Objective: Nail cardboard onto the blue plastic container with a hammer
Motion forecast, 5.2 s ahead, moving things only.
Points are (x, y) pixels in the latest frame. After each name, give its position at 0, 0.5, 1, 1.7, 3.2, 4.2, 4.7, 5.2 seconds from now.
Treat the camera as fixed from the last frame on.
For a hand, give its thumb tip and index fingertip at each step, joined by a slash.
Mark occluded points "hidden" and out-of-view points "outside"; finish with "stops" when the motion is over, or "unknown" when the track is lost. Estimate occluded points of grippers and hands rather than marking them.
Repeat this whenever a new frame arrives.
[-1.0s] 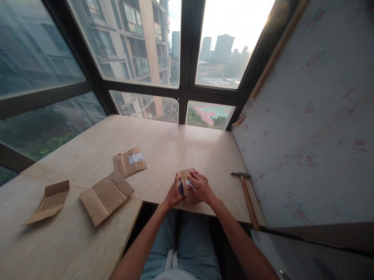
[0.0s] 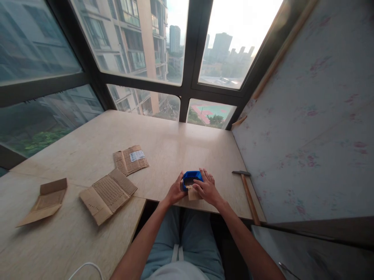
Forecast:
small cardboard piece with white number label: (192, 191) (193, 189) (194, 175) (191, 186) (191, 183) (191, 182) (191, 184) (192, 181)
left hand: (190, 191)/(183, 171) (188, 192)/(183, 172) (186, 194)/(178, 172) (182, 192)/(180, 188) (185, 187)/(184, 192) (180, 177)/(178, 176) (186, 170)/(184, 175) (181, 169)/(179, 176)
right hand: (194, 186)/(193, 183) (198, 196)/(193, 185) (204, 177)/(201, 167) (196, 166)/(194, 167) (192, 183)/(191, 174) (199, 178)/(202, 169) (196, 193)/(199, 187) (202, 185)/(201, 187)

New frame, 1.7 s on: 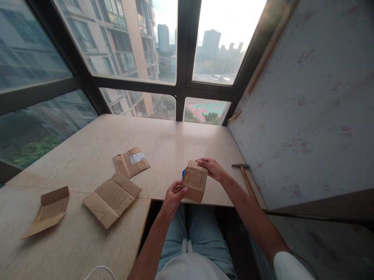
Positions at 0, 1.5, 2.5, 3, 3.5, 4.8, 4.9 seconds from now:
left hand: (187, 188)/(184, 185) (188, 183)/(187, 188) (183, 174)/(181, 174) (187, 167)/(186, 173) (183, 167)/(182, 174) (181, 166)/(188, 167) (181, 167)/(187, 168)
right hand: (198, 162)/(196, 163) (194, 179)/(193, 171) (201, 174)/(203, 165) (199, 188)/(202, 182) (205, 180)/(204, 182) (195, 179)/(194, 179) (196, 179)/(194, 176)

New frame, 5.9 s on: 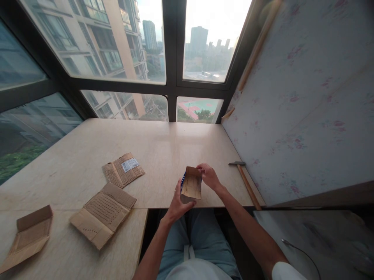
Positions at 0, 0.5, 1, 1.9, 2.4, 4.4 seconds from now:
small cardboard piece with white number label: (192, 183) (203, 183) (190, 177) (191, 177) (189, 176) (187, 176)
left hand: (193, 200)/(180, 179) (193, 193)/(175, 171) (177, 175)/(174, 163) (190, 187)/(189, 173) (191, 187)/(187, 173) (84, 244)/(84, 238)
right hand: (200, 170)/(196, 170) (205, 165)/(202, 166) (195, 160)/(191, 161) (189, 167)/(186, 163) (198, 165)/(199, 155) unknown

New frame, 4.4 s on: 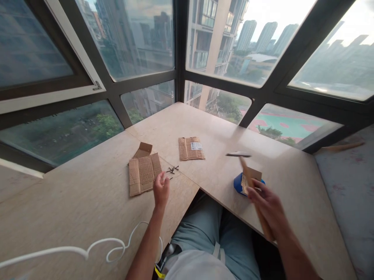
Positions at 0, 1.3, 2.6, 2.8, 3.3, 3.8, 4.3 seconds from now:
small cardboard piece with white number label: (251, 180) (251, 180) (251, 180) (251, 180) (251, 181) (221, 163) (184, 164)
hammer with wooden handle: hidden (209, 177) (281, 206) (275, 201) (264, 194) (237, 179) (190, 170)
left hand: (167, 177)/(166, 173) (209, 190)/(207, 183) (156, 179)/(149, 174) (146, 179)/(135, 179) (139, 180)/(135, 177) (132, 178)/(130, 176) (131, 181)/(130, 179)

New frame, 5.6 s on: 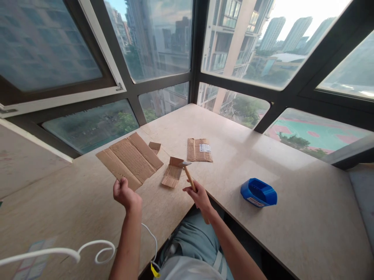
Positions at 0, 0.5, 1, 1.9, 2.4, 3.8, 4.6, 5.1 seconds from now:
small cardboard piece with white number label: (172, 173) (172, 173) (172, 173) (172, 173) (172, 173) (216, 176) (230, 195) (232, 206)
plain folded cardboard piece: (154, 148) (154, 148) (149, 152) (232, 181) (264, 202) (239, 197) (256, 210) (255, 211)
large printed cardboard sheet: (130, 160) (179, 173) (179, 166) (180, 160) stops
hammer with wooden handle: (193, 187) (204, 188) (199, 181) (251, 197) (279, 210) (251, 202) (265, 210) (269, 212)
left hand: (125, 178)/(125, 178) (167, 177)/(168, 177) (148, 155)/(146, 157) (226, 194)/(219, 187) (195, 183)/(191, 172) (211, 181)/(215, 178) (230, 187)/(238, 193) (235, 197)/(243, 201)
right hand: (187, 189)/(186, 182) (196, 183)/(198, 183) (192, 174)/(196, 177) (245, 185)/(244, 187) (268, 194)/(267, 194) (243, 188)/(240, 184) (252, 199)/(252, 193) (255, 201)/(256, 196)

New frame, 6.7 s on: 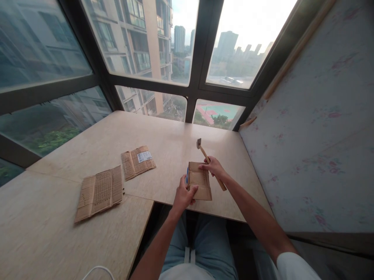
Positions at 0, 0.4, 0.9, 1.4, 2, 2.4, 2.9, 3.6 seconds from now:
left hand: (198, 185)/(186, 175) (197, 184)/(187, 176) (196, 183)/(189, 176) (196, 182)/(190, 175) (194, 179)/(188, 172) stops

